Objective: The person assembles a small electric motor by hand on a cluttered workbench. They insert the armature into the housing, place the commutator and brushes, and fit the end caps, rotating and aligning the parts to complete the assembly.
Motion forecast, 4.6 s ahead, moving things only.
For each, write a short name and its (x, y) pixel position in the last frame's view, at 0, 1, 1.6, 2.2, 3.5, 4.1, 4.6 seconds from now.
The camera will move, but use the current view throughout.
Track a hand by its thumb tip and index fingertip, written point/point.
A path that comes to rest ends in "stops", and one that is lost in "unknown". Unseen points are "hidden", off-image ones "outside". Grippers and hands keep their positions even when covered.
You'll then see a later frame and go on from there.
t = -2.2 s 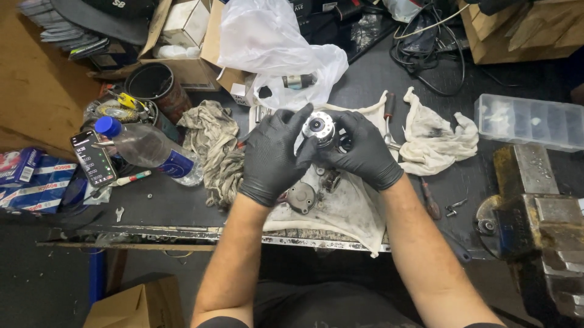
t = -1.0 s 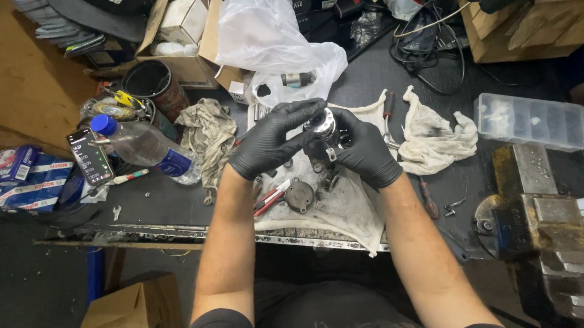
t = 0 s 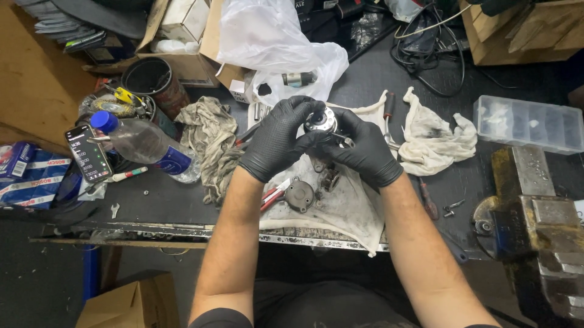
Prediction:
grey metal end cap: (299, 194) (299, 194) (299, 194) (293, 185) (316, 125) (315, 124) (307, 121)
left hand: (320, 132)/(325, 105) (338, 131)/(335, 105) (318, 153)/(301, 121) (302, 202)/(294, 158) (314, 142)/(329, 94) (303, 138)/(327, 90) (304, 141)/(312, 90)
right hand: (309, 148)/(316, 114) (315, 153)/(320, 116) (312, 155)/(318, 116) (310, 157)/(319, 118) (314, 160)/(318, 121) stops

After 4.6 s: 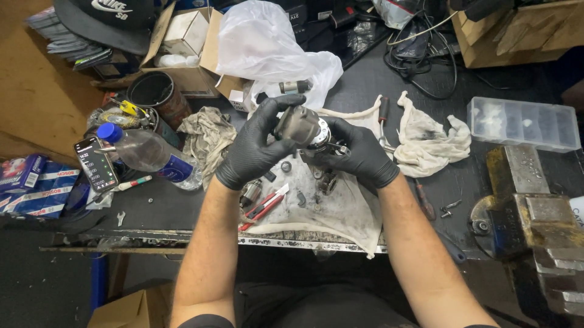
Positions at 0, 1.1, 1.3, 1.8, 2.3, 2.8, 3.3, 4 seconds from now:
grey metal end cap: (297, 125) (311, 128) (311, 129) (301, 119) (309, 127) stops
left hand: (296, 144)/(303, 95) (316, 146)/(318, 105) (305, 156)/(329, 104) (313, 136)/(317, 89) (319, 148)/(309, 103) (315, 145)/(306, 109) (323, 143)/(302, 113) (327, 148)/(301, 119)

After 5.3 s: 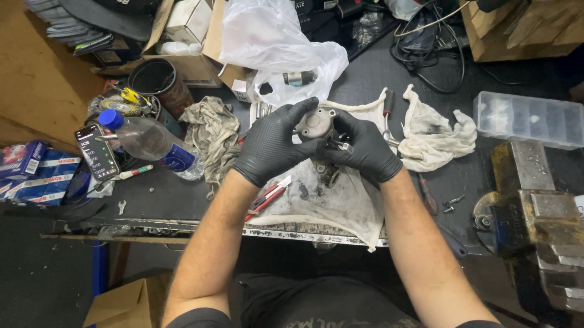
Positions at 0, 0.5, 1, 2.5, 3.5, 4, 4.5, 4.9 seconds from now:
starter motor body with silver brush plate: (320, 143) (316, 136) (316, 136) (318, 134) (316, 131) (317, 130) stops
grey metal end cap: (315, 124) (282, 108) (283, 108) (282, 116) (257, 181) (263, 179) (260, 169) (251, 161)
left hand: (325, 142)/(317, 101) (282, 111)/(291, 95) (271, 101)/(285, 107) (282, 137)/(278, 89) (271, 204)/(269, 160) (274, 197)/(276, 165) (285, 181)/(277, 154) (268, 168)/(260, 142)
right hand: (308, 157)/(311, 116) (311, 156)/(315, 115) (311, 156)/(314, 115) (312, 156)/(317, 115) (304, 153)/(315, 111) (307, 147)/(319, 107) (310, 140)/(321, 108) (311, 136)/(322, 101)

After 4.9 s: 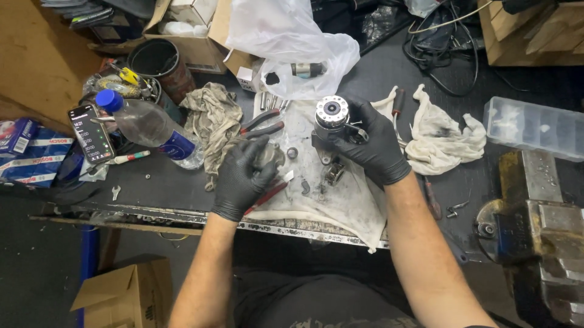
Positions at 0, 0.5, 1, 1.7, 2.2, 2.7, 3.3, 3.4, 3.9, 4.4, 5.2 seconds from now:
grey metal end cap: (268, 158) (283, 183) (288, 190) (293, 196) stops
dark round brush holder: (334, 173) (334, 173) (334, 173) (334, 173) (334, 173) (338, 169) (351, 191) stops
left hand: (274, 163)/(267, 135) (289, 196)/(292, 168) (295, 206)/(296, 175) (275, 165)/(273, 159) (270, 145)/(268, 143) (344, 181)/(324, 179) (337, 173)/(335, 183) (340, 167)/(338, 174) (301, 183)/(305, 175) (308, 197)/(305, 190) (281, 185)/(291, 178)
right hand: (323, 132)/(337, 96) (321, 132)/(333, 94) (335, 127)/(338, 93) (341, 132)/(339, 93) stops

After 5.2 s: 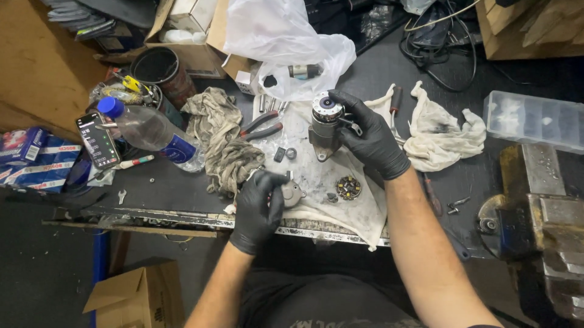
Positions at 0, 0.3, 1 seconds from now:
left hand: (279, 184)/(289, 176) (287, 207)/(290, 197) (290, 209)/(291, 198)

